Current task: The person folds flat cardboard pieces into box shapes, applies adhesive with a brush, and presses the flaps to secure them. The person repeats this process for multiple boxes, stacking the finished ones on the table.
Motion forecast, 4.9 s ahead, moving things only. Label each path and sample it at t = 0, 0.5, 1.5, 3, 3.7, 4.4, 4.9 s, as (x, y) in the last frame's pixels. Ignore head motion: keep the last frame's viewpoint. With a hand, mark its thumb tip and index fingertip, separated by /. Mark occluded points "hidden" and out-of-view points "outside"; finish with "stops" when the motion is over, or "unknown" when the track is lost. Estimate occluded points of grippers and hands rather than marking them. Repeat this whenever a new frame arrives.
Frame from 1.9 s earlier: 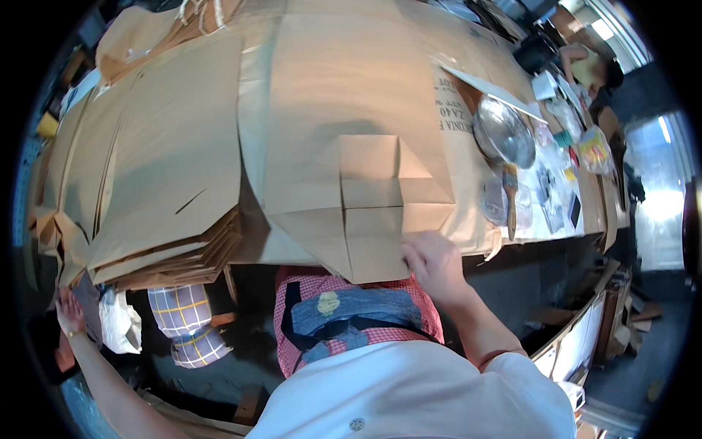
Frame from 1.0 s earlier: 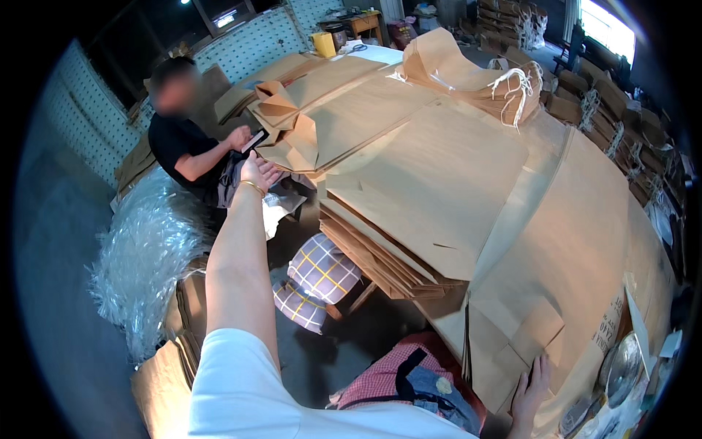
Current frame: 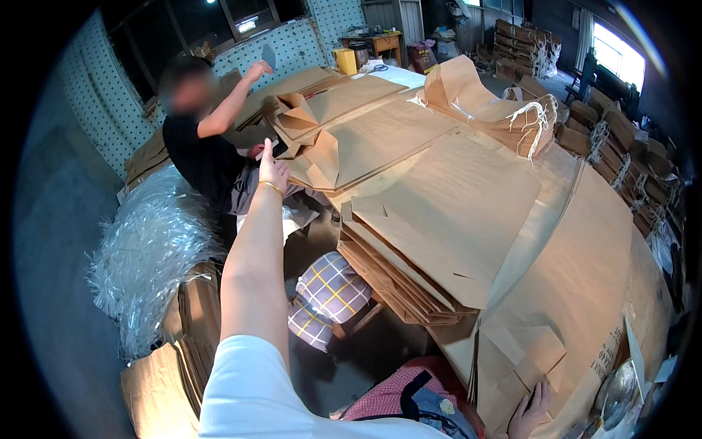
pointed metal template plate: (269, 56) (300, 146) (540, 346) (509, 378) (511, 372) (510, 374) (481, 328)
brown paper bag: (559, 299) (559, 299) (559, 299) (559, 299) (559, 299) (545, 341) (540, 343)
left hand: (264, 141)/(278, 153) (273, 159)/(275, 124) (528, 377)/(534, 379) (466, 371)/(483, 353) (471, 373)/(487, 353) (468, 375)/(477, 363) (489, 372)/(506, 364)
right hand: (527, 397)/(540, 383) (525, 399)/(538, 385) (560, 388)/(574, 370) (501, 390)/(521, 370) (529, 408)/(528, 399) (510, 420)/(521, 413) (520, 404)/(532, 404)

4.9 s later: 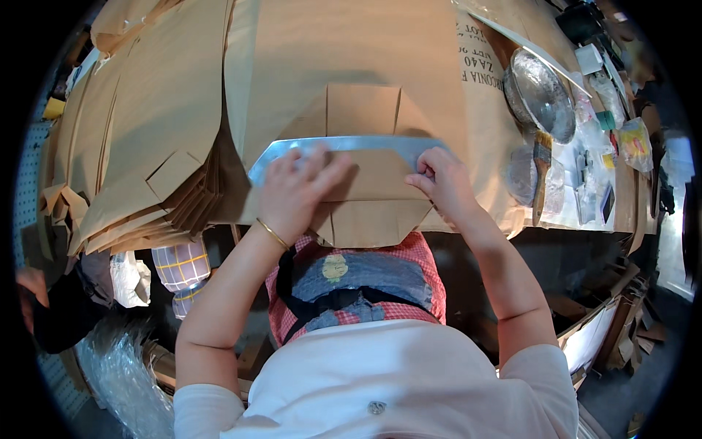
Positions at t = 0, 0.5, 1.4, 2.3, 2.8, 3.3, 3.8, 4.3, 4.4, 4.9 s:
pointed metal template plate: (349, 146) (349, 146) (349, 146) (349, 146) (360, 163) (400, 76) (411, 47) (216, 140) (132, 119) (85, 105)
brown paper bag: (356, 104) (354, 97) (355, 93) (356, 98) (343, 79) (351, 82) (248, 40) stops
left hand: (322, 188)/(330, 164) (348, 212)/(360, 185) (321, 206)/(321, 151) (306, 205)/(308, 151) (306, 174)/(295, 141) (279, 180)/(255, 157) (288, 168)/(266, 138) (132, 189)/(140, 180) (72, 176)/(81, 168) (259, 203)/(257, 176)
right hand: (410, 181)/(424, 170) (401, 150)/(400, 128) (403, 199)/(417, 142) (418, 201)/(421, 144) (417, 186)/(426, 145) (451, 92)/(456, 82) (471, 94)/(484, 87) (392, 185)/(389, 159) (378, 184)/(375, 165) (444, 168)/(443, 149)

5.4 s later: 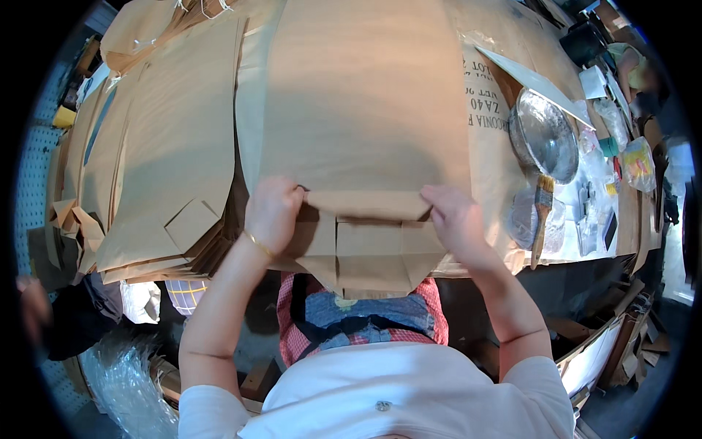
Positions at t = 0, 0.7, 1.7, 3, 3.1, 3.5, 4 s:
brown paper bag: (364, 137) (372, 149) (363, 171) (363, 157) (368, 148) (393, 122) (389, 115)
wooden-handled glue brush: (542, 215) (542, 215) (542, 215) (542, 215) (542, 215) (544, 217) (557, 142)
left hand: (303, 203)/(299, 195) (333, 192)/(318, 159) (354, 163)/(343, 158) (319, 226)/(324, 200) (325, 218)/(321, 199) (323, 252)/(329, 210) (313, 260)/(312, 217)
right hand: (427, 212)/(426, 184) (431, 184)/(429, 172) (380, 184)/(379, 171) (422, 210)/(430, 206) (420, 207)/(428, 203) (548, 236)/(544, 220) (552, 138)/(551, 139)

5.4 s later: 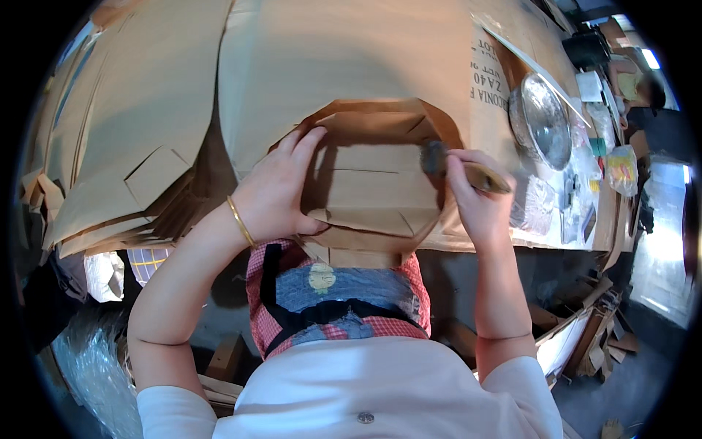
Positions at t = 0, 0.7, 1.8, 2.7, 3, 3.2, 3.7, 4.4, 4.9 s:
brown paper bag: (356, 110) (353, 111) (356, 110) (351, 123) (356, 115) (362, 117) (357, 120) (361, 122) (364, 131)
wooden-handled glue brush: (463, 167) (380, 185) (446, 188) (406, 132) (385, 147) (417, 238) (393, 276) (362, 278) (385, 280)
left hand: (319, 219)/(322, 125) (301, 227)/(298, 179) (303, 151)/(305, 152) (313, 206)/(311, 160) (314, 180)/(318, 135) (317, 177)/(321, 130) (318, 172)/(318, 126) (323, 153)/(329, 134) (317, 153)/(325, 132)
right hand: (446, 166)/(443, 168) (384, 193)/(371, 175) (460, 196)/(454, 182) (441, 139)/(416, 125) (415, 134)/(399, 126) (428, 238)/(422, 227) (392, 284)/(388, 275) (368, 288)/(363, 278) (384, 287)/(380, 277)

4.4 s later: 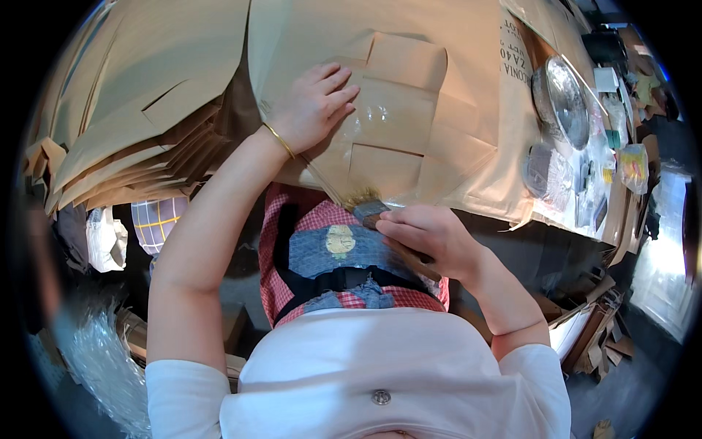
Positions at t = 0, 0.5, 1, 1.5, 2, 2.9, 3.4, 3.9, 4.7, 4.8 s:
brown paper bag: (389, 77) (388, 85) (387, 62) (383, 62) (395, 40) (381, 69) (381, 74) (381, 62) (386, 55) (385, 56)
wooden-handled glue brush: (389, 228) (412, 234) (474, 88) (381, 53) (549, 139) (560, 165) stops
left hand: (348, 105)/(355, 86) (342, 104)/(352, 84) (340, 113)/(348, 92) (344, 117)/(334, 96) (333, 113)/(327, 98) (299, 120)/(314, 94) (299, 174)/(328, 155) (332, 116)/(314, 118) (363, 166)/(364, 102) (353, 162)/(343, 95)
right hand: (392, 243)/(389, 230) (409, 244)/(406, 231) (469, 84)/(468, 81) (367, 55)/(370, 57) (540, 144)/(547, 122) (457, 158)/(440, 128) (430, 199)/(426, 178) (426, 139)/(440, 144) (365, 171)/(391, 113) (367, 168)/(399, 112)

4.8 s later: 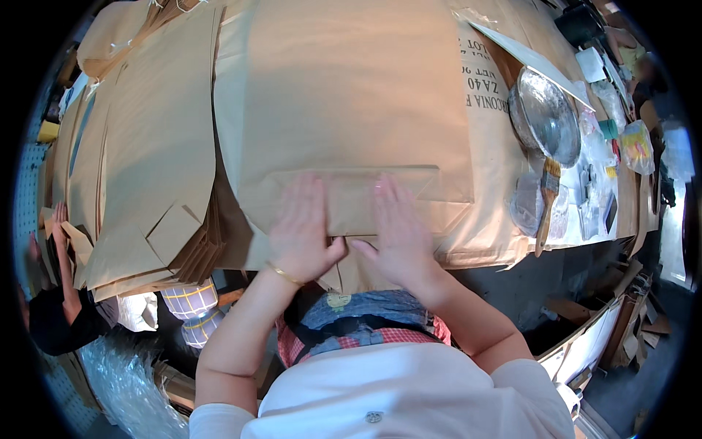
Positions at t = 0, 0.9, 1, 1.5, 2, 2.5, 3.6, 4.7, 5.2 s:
brown paper bag: (356, 123) (329, 68) (255, 80) (140, 160) (147, 154) stops
brown paper bag: hidden (370, 273) (370, 273) (370, 273) (356, 128) (353, 136) (353, 119) (350, 127) (352, 137)
left hand: (341, 238)/(319, 180) (346, 204)/(338, 196) (254, 207)/(258, 193) (136, 263)/(135, 245) (296, 178)/(290, 160) (353, 240)/(344, 181) (277, 191)/(264, 177) (292, 198)/(294, 193) (349, 245)/(330, 191)
right hand: (354, 242)/(375, 185) (482, 177)/(481, 154) (467, 193)/(464, 172) (437, 221)/(434, 201) (429, 175)/(430, 158) (367, 239)/(362, 184) (461, 191)/(471, 166) (443, 194)/(434, 182) (371, 246)/(373, 190)

